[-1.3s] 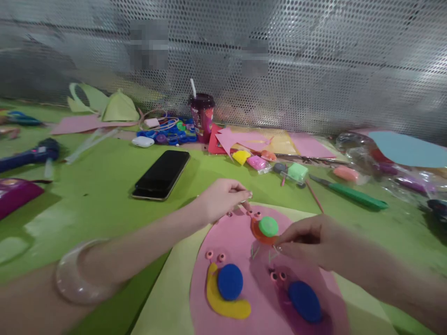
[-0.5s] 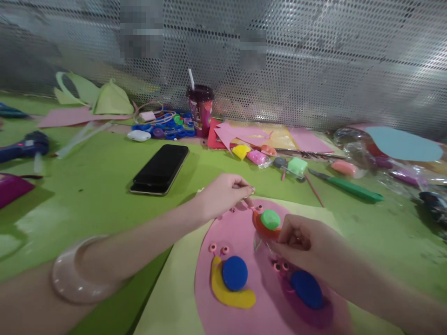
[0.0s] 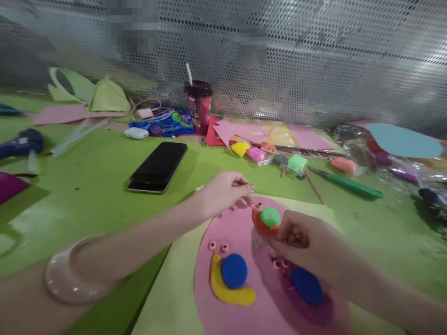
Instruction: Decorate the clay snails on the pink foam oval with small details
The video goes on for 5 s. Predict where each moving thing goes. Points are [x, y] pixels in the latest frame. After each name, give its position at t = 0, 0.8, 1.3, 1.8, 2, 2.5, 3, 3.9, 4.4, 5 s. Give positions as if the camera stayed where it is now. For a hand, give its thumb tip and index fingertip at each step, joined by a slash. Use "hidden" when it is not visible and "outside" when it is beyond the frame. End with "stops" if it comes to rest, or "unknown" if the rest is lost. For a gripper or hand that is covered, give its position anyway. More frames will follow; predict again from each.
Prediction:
left hand: [257, 187]/[252, 193] [255, 187]/[251, 194] [256, 188]/[251, 195] [257, 187]/[250, 195] [259, 187]/[251, 195] [262, 184]/[255, 187] [258, 178]/[254, 179] [287, 196]/[279, 193] [295, 204]/[283, 209] [281, 188]/[280, 193]
right hand: [266, 238]/[281, 244] [302, 263]/[275, 246] [307, 269]/[271, 248] [316, 274]/[280, 260] [309, 284]/[284, 272] [296, 194]/[290, 200] [266, 246]/[260, 177] [280, 201]/[273, 189] [300, 204]/[279, 189] [301, 190]/[295, 181]

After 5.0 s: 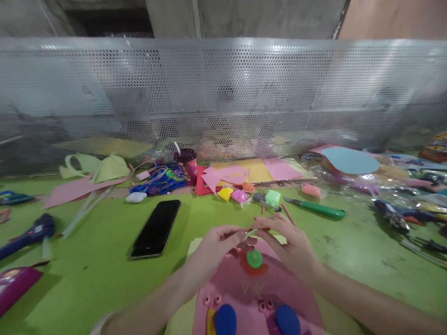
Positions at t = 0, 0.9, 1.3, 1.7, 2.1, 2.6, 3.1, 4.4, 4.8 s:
thin light green clay strip: [250, 233] [248, 239] [250, 244] [249, 249] [246, 245] [249, 249] [250, 246] [242, 241] [234, 233]
left hand: [248, 231]/[253, 233] [247, 238]/[250, 237] [250, 246]/[252, 242] [252, 248]/[255, 247] [248, 244]/[249, 246] [250, 249]/[246, 248] [251, 252]/[257, 245] [243, 242]/[248, 239] [236, 228]/[238, 233]
right hand: [262, 230]/[254, 225] [258, 239]/[248, 239] [259, 238]/[253, 244] [258, 243]/[249, 246] [262, 235]/[259, 238] [261, 239]/[259, 240] [259, 246]/[256, 243] [261, 232]/[261, 234] [269, 206]/[270, 211]

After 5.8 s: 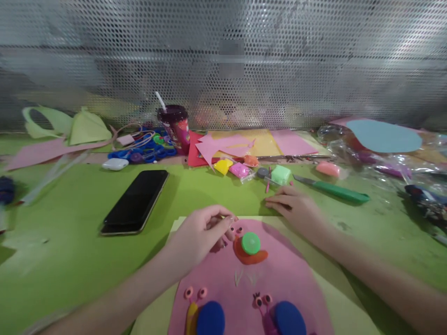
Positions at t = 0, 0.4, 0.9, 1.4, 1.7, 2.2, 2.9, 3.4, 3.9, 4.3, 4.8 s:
thin pink stick: hidden hidden hidden hidden hidden hidden [302, 172] [281, 183] [284, 184] [297, 194] [317, 198]
left hand: [234, 216]/[234, 224] [234, 214]/[233, 222] [234, 216]/[234, 224] [234, 216]/[233, 225] [235, 216]/[234, 226] [234, 217]/[234, 225] [236, 217]/[234, 227] [235, 216]/[234, 226] [234, 214]/[235, 225] [234, 213]/[235, 222] [229, 205]/[228, 213]
right hand: [271, 200]/[266, 206] [281, 202]/[261, 198] [280, 211]/[260, 197] [298, 214]/[266, 203] [294, 198]/[273, 193] [300, 209]/[275, 211] [306, 187]/[296, 178] [288, 192]/[277, 190] [289, 193]/[279, 193] [299, 197]/[289, 193] [296, 194]/[292, 197]

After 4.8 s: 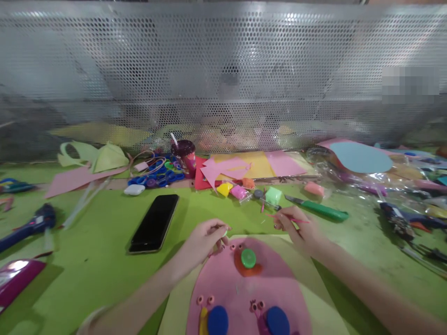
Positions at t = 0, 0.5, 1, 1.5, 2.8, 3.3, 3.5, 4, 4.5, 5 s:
thin pink stick: [293, 221] [279, 219] [276, 210] [285, 212] [277, 225] [280, 227] [282, 228] [290, 223] [304, 233] [304, 233]
left hand: [229, 226]/[229, 233] [232, 229]/[232, 235] [240, 202]/[242, 207] [239, 200]/[242, 202] [250, 213]/[252, 214] [247, 216]/[256, 216] [245, 218]/[259, 220] [243, 218]/[257, 220] [242, 216]/[255, 217] [242, 216]/[255, 217]
right hand: [280, 217]/[278, 219] [272, 213]/[276, 220] [274, 201]/[274, 212] [278, 214]/[276, 220] [273, 221]/[280, 231] [273, 220]/[280, 229] [273, 221]/[280, 228] [280, 218]/[280, 224] [305, 219]/[284, 218] [292, 232]/[271, 228]

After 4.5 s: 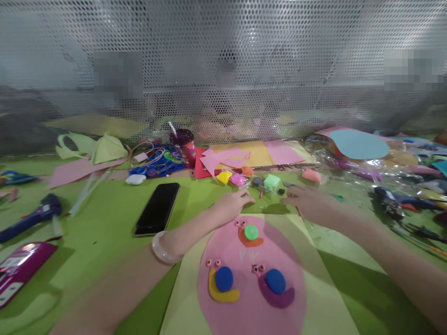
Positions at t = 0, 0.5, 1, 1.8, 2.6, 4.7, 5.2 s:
green utility knife: [337, 197] [337, 197] [337, 197] [337, 197] [337, 197] [299, 182] [305, 168]
gray clay packet: [258, 181] [258, 181] [258, 181] [258, 181] [256, 181] [243, 198] [239, 190]
left hand: [242, 201]/[254, 202] [241, 201]/[254, 202] [242, 201]/[254, 201] [242, 201]/[254, 202] [244, 202]/[250, 201] [246, 203]/[242, 192] [241, 194]/[239, 187]
right hand: [302, 202]/[281, 202] [289, 214]/[269, 212] [288, 210]/[274, 213] [293, 188]/[281, 185] [258, 185]/[254, 184] [290, 181]/[291, 181] [301, 174]/[299, 165]

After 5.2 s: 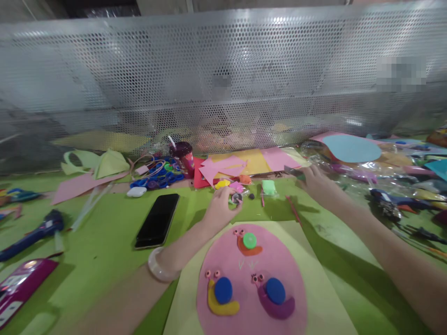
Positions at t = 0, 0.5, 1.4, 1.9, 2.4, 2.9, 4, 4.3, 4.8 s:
green utility knife: [299, 174] [270, 213] [275, 214] [314, 191] [296, 190] [272, 222] [297, 187] [275, 206] [274, 207]
gray clay packet: [236, 198] [242, 206] [251, 214] [250, 211] [249, 207] [252, 219] [256, 210] [260, 212] [258, 207]
left hand: [239, 202]/[236, 195] [246, 211]/[244, 201] [260, 223]/[251, 213] [256, 220]/[253, 207] [257, 217]/[249, 202] [257, 227]/[258, 214] [259, 217]/[258, 207] [263, 217]/[261, 208] [260, 217]/[260, 200]
right hand: [296, 180]/[293, 171] [261, 215]/[259, 209] [259, 215]/[264, 221] [298, 198]/[298, 201] [289, 193]/[288, 193] [273, 217]/[261, 214] [287, 190]/[298, 191] [277, 197]/[281, 211] [274, 202]/[281, 215]

